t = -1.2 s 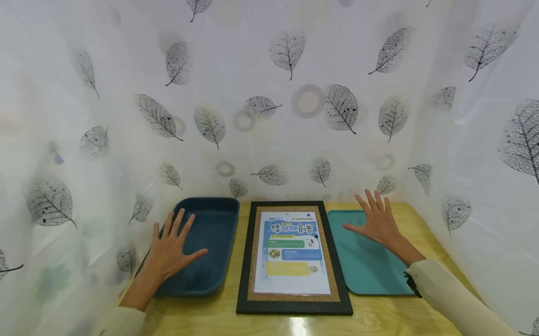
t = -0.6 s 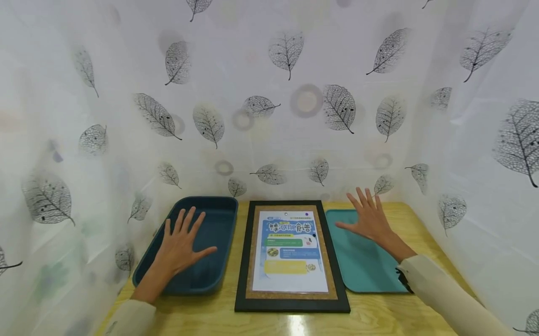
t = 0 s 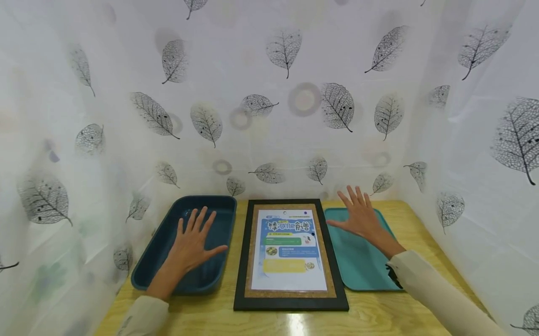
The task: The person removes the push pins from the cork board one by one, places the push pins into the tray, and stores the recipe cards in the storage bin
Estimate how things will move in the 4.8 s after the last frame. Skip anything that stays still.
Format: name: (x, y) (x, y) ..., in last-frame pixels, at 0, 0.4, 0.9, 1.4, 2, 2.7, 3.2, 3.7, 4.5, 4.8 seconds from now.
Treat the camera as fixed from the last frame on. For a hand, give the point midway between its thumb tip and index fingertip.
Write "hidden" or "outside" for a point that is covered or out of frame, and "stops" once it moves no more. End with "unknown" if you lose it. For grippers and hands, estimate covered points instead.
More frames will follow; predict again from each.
right hand: (335, 208) (330, 208) (325, 208) (321, 208) (318, 208) (316, 210) (311, 211) (306, 213) (303, 217) (301, 218)

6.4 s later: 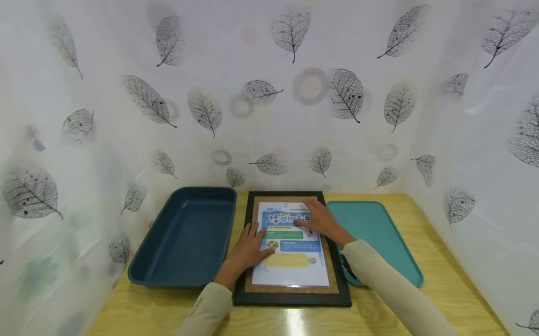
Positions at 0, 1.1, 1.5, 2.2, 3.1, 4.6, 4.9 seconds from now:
right hand: (298, 211) (290, 210) (289, 210) stops

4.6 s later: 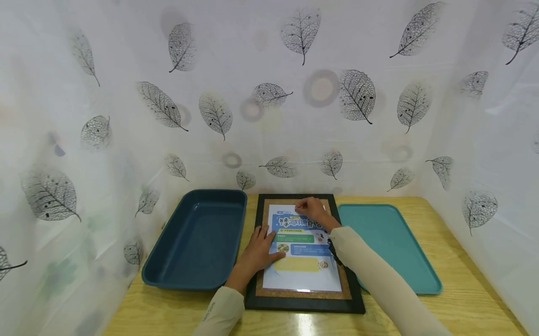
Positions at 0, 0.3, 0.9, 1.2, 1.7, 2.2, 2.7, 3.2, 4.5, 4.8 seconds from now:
clear push pin: (296, 207) (296, 208) (296, 207) (296, 207) (299, 205) (305, 204) (311, 203) (318, 204) (341, 208) (342, 209)
right hand: (296, 210) (296, 210) (296, 211) (297, 210) (300, 208) (305, 206) (312, 205) (319, 205) (343, 210) (343, 212)

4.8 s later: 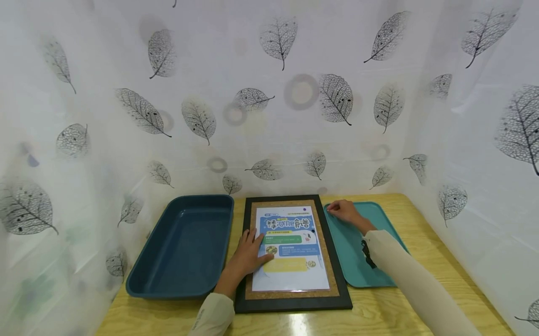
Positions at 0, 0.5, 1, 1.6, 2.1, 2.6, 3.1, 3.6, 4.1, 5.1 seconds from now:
right hand: (329, 211) (329, 212) (328, 210) (321, 209) (313, 210) (308, 209) stops

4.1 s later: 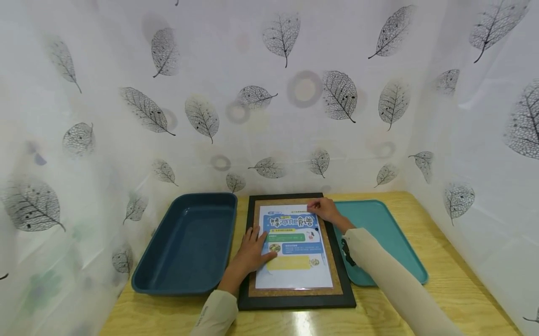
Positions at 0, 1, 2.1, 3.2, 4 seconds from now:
purple push pin: (308, 207) (309, 206) (317, 205) (333, 209) (334, 214)
right hand: (308, 209) (309, 208) (318, 205) (333, 211) (334, 217)

